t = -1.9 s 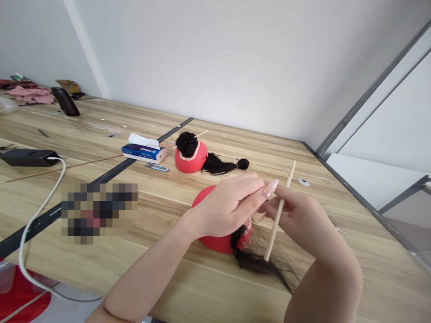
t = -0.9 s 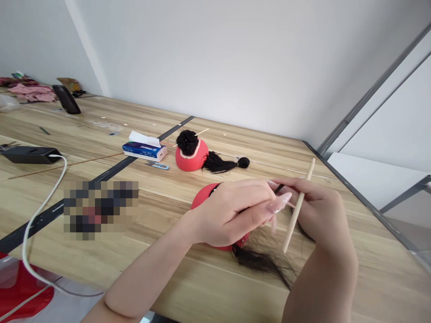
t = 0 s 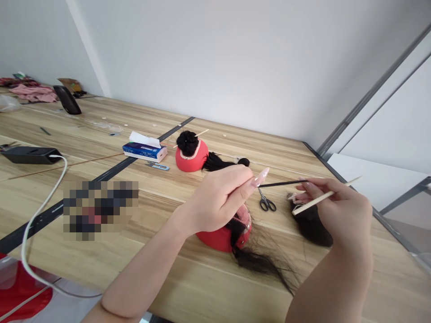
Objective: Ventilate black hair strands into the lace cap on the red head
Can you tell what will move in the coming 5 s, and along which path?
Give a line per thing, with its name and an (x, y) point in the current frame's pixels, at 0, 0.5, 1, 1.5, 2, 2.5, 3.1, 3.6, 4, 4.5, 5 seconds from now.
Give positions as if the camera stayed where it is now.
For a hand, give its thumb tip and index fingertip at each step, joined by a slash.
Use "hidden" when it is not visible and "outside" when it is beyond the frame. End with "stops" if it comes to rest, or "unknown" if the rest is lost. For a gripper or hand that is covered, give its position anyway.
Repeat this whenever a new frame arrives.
wooden-handled ventilating needle: (326, 196) (323, 198) (307, 200) (284, 211) (305, 194) (325, 196) (266, 199) (272, 213) (287, 216) (276, 224) (267, 212)
thin bunch of black hair strands: (276, 184) (224, 186) (234, 195) (250, 188) (264, 181) (254, 173) (248, 184) (249, 183) (250, 182) (243, 189) (245, 185)
left hand: (257, 182)/(240, 201) (231, 157)/(230, 170) (251, 176)/(246, 189) (270, 191)/(263, 216) (255, 178)/(239, 200) (232, 162)/(219, 178) (252, 173)/(248, 194) (253, 170)/(248, 191) (245, 162)/(237, 188) (243, 157)/(226, 185) (244, 160)/(231, 187)
right hand: (302, 183)/(302, 182) (300, 188)/(302, 183) (279, 184)/(280, 172) (264, 192)/(256, 197) (284, 184)/(282, 189) (303, 183)/(300, 187) (253, 182)/(245, 168) (253, 185)/(241, 174) (258, 184)/(245, 174) (248, 195)/(238, 192) (254, 193)/(242, 180)

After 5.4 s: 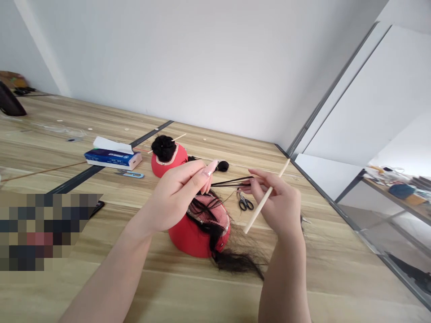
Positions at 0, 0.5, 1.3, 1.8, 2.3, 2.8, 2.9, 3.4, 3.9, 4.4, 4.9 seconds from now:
wooden-handled ventilating needle: (267, 196) (284, 194) (249, 216) (252, 212) (284, 196) (307, 198) (280, 212) (241, 214) (262, 198) (288, 194) (256, 200)
thin bunch of black hair strands: (222, 184) (224, 180) (222, 188) (231, 189) (214, 185) (181, 193) (214, 182) (217, 178) (211, 181) (180, 167) (218, 183)
left hand: (211, 170)/(203, 193) (207, 168)/(195, 190) (223, 180)/(221, 200) (225, 182)/(214, 213) (195, 162)/(177, 193) (188, 159)/(179, 184) (205, 170)/(200, 193) (216, 168)/(224, 172) (194, 149)/(184, 180) (152, 136)/(157, 158) (218, 172)/(214, 193)
right hand: (252, 183)/(247, 173) (269, 179)/(265, 173) (227, 192)/(218, 184) (236, 187)/(223, 181) (273, 177)/(266, 172) (287, 177)/(291, 160) (256, 189)/(255, 167) (229, 189)/(220, 177) (252, 179)/(246, 175) (272, 176)/(269, 173) (235, 193)/(233, 172)

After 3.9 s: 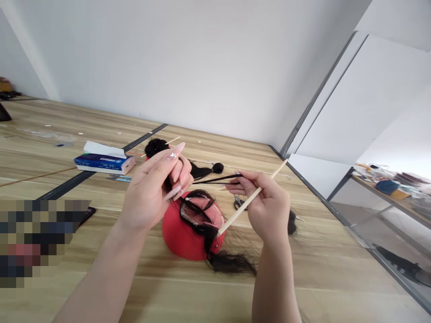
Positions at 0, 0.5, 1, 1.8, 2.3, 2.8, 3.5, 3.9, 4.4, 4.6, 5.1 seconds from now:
wooden-handled ventilating needle: (253, 197) (277, 193) (247, 200) (255, 196) (279, 193) (271, 190) (239, 214) (238, 220) (252, 203) (257, 197) (229, 218)
thin bunch of black hair strands: (202, 182) (172, 170) (210, 185) (226, 187) (211, 178) (160, 212) (217, 191) (206, 187) (193, 181) (163, 173) (188, 177)
left hand: (183, 152)/(174, 183) (143, 140)/(149, 161) (209, 174)/(206, 195) (212, 176)/(204, 202) (196, 167)/(186, 187) (175, 156)/(173, 172) (213, 186)/(221, 191) (217, 189)/(222, 206) (179, 163)/(171, 188) (148, 149)/(145, 167) (199, 189)/(197, 199)
right hand: (242, 180)/(237, 175) (261, 176)/(259, 173) (226, 194)/(225, 174) (242, 183)/(236, 181) (264, 180)/(261, 179) (253, 180)/(254, 169) (222, 193)/(211, 185) (223, 200)/(211, 196) (238, 188)/(231, 183) (244, 184)/(238, 179) (207, 209)/(203, 176)

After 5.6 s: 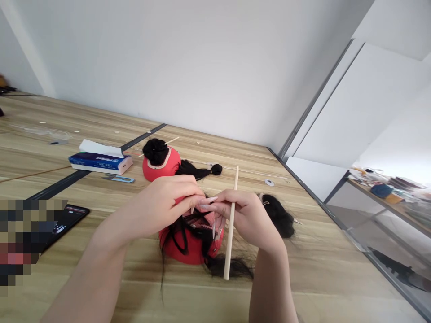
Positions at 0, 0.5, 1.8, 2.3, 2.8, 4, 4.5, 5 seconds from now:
wooden-handled ventilating needle: (232, 223) (237, 223) (239, 220) (242, 218) (246, 219) (287, 225) (323, 218) (288, 200)
thin bunch of black hair strands: (181, 226) (207, 199) (204, 196) (206, 188) (211, 191) (216, 187) (232, 179) (234, 180)
left hand: (203, 197)/(203, 209) (194, 195)/(206, 201) (195, 189)/(202, 192) (195, 187)/(200, 191) (195, 190)/(203, 197) (192, 181)/(194, 184) (175, 172)/(175, 188) (171, 177)/(173, 163)
right hand: (208, 206)/(203, 212) (211, 203)/(213, 213) (217, 198)/(213, 204) (219, 196)/(216, 203) (223, 194)/(221, 202) (255, 189)/(255, 203) (292, 183)/(294, 192) (273, 178)/(268, 184)

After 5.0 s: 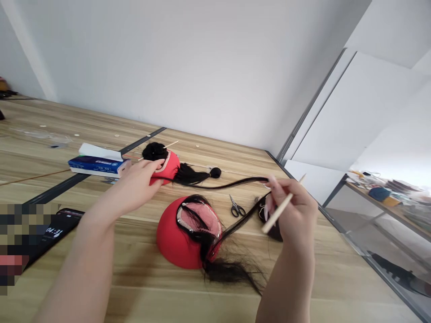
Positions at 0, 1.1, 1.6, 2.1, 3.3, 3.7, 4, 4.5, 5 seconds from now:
wooden-handled ventilating needle: (284, 204) (253, 231) (240, 217) (222, 219) (259, 209) (245, 215) (219, 218) (222, 211) (259, 196)
thin bunch of black hair strands: (232, 184) (224, 220) (204, 196) (204, 178) (186, 174) (201, 184) (194, 190) (190, 187) (164, 174)
left hand: (170, 181)/(172, 167) (218, 198)/(215, 221) (189, 167)/(178, 197) (209, 181)/(207, 203) (151, 150)/(154, 172) (194, 167)/(190, 189) (205, 172)/(196, 195) (191, 161)/(185, 184) (126, 137)/(128, 156)
right hand: (270, 182)/(265, 188) (227, 203)/(223, 211) (223, 201)/(221, 207) (200, 208)/(205, 174) (239, 190)/(235, 184) (222, 193)/(222, 178) (196, 200)/(197, 180) (207, 197)/(206, 191) (244, 189)/(242, 185)

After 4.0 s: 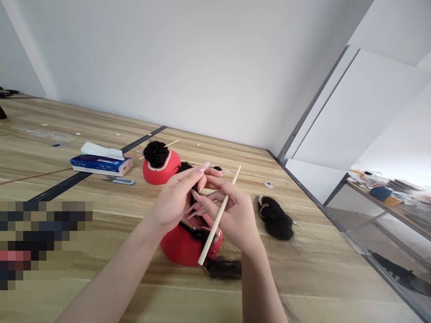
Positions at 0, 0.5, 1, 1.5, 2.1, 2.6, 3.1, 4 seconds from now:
wooden-handled ventilating needle: (220, 215) (223, 209) (260, 195) (270, 194) (232, 233) (258, 255) (276, 300) (223, 230)
thin bunch of black hair strands: (195, 188) (191, 185) (166, 172) (133, 209) (147, 267) (145, 278) (145, 275) (139, 281)
left hand: (206, 169)/(198, 193) (192, 159)/(187, 182) (128, 135)/(129, 154) (148, 150)/(149, 168) (177, 184)/(172, 201) (168, 193)/(167, 210) (167, 195)/(167, 212) (170, 196)/(170, 213)
right hand: (197, 198)/(198, 178) (208, 195)/(207, 189) (245, 187)/(243, 184) (256, 179)/(252, 181) (215, 230)/(220, 213) (244, 223)/(240, 241) (258, 257)/(247, 279) (205, 234)/(218, 236)

